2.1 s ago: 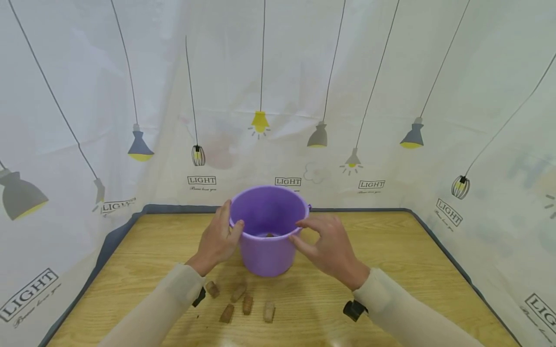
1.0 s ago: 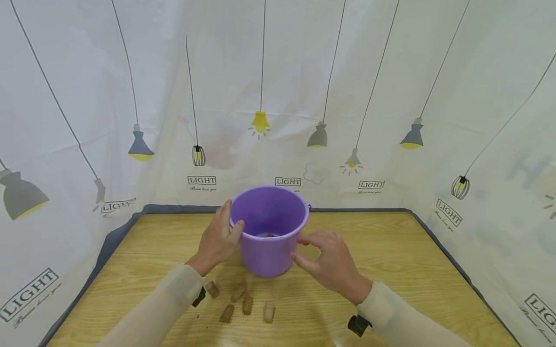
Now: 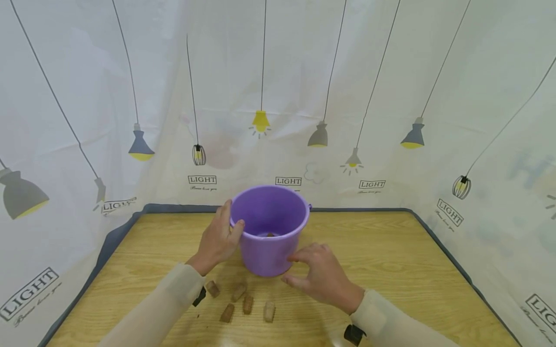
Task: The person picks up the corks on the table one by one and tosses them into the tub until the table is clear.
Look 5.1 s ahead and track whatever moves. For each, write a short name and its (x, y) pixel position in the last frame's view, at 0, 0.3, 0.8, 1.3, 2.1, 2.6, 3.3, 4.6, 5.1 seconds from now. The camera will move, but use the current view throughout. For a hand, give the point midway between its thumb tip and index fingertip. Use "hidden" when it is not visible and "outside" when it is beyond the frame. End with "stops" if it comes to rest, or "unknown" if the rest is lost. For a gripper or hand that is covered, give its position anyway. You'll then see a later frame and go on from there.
pale beige cork: (269, 311) (269, 311) (269, 311) (269, 311) (269, 311) (268, 308) (267, 306) (269, 278) (271, 262)
right hand: (285, 265) (282, 271) (277, 279) (275, 287) (274, 303) (274, 306) (274, 306) (267, 274) (272, 262)

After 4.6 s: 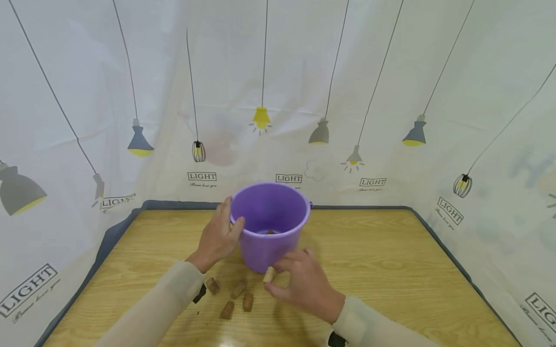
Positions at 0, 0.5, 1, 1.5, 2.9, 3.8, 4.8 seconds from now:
pale beige cork: (269, 276) (272, 260) (276, 246) (278, 235) (279, 211) hidden hidden
right hand: (267, 272) (273, 260) (275, 245) (279, 237) (279, 214) (284, 207) (296, 200)

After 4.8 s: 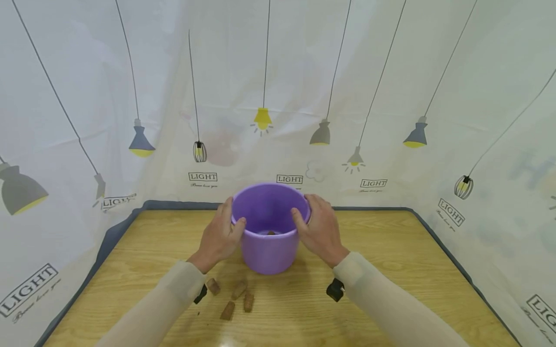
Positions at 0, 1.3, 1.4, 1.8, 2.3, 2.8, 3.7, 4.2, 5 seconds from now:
left hand: (241, 205) (241, 204) (241, 204) (241, 204) (241, 204) (239, 204) (226, 208) (222, 223) (221, 258)

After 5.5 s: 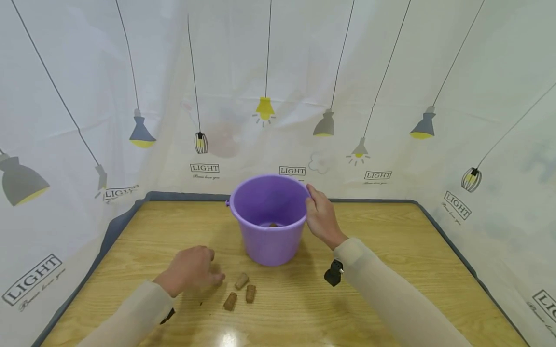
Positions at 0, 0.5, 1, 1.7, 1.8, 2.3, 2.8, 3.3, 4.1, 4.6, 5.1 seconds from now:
brown cork: (215, 273) (217, 274) (217, 274) (224, 253) (225, 250) (230, 235) (238, 218) (247, 207) (257, 208) hidden hidden
left hand: (221, 266) (218, 274) (218, 273) (230, 256) (231, 254) (235, 237) (242, 221) (251, 211) (263, 207) (261, 204) (253, 207)

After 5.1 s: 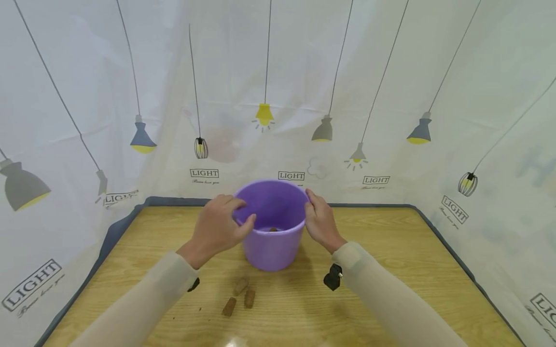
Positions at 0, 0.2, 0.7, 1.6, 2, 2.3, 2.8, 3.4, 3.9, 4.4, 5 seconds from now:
tan cork: (241, 285) (241, 285) (241, 285) (241, 285) (241, 285) (241, 285) (242, 281) (243, 279) (246, 270) (254, 267) (264, 256)
left hand: (253, 211) (249, 214) (240, 223) (242, 259) (244, 270) (245, 277) (241, 279) (242, 278) (247, 271) (254, 266) (263, 256)

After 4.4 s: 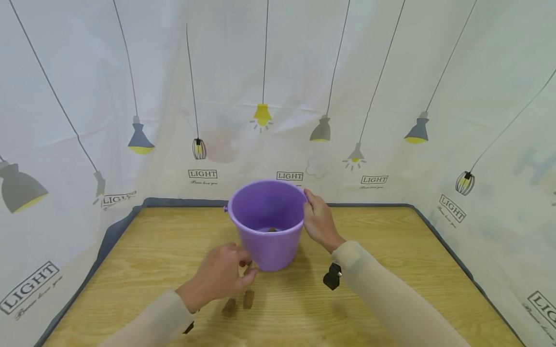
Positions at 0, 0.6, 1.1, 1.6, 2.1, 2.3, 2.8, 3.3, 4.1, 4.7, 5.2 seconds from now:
tan cork: (253, 267) (262, 256) (266, 229) (264, 211) (264, 211) (265, 211) hidden hidden hidden hidden hidden
left hand: (253, 266) (262, 257) (266, 231) (265, 214) (265, 214) (265, 215) (267, 209) (266, 210) (258, 218) (252, 234) (251, 262)

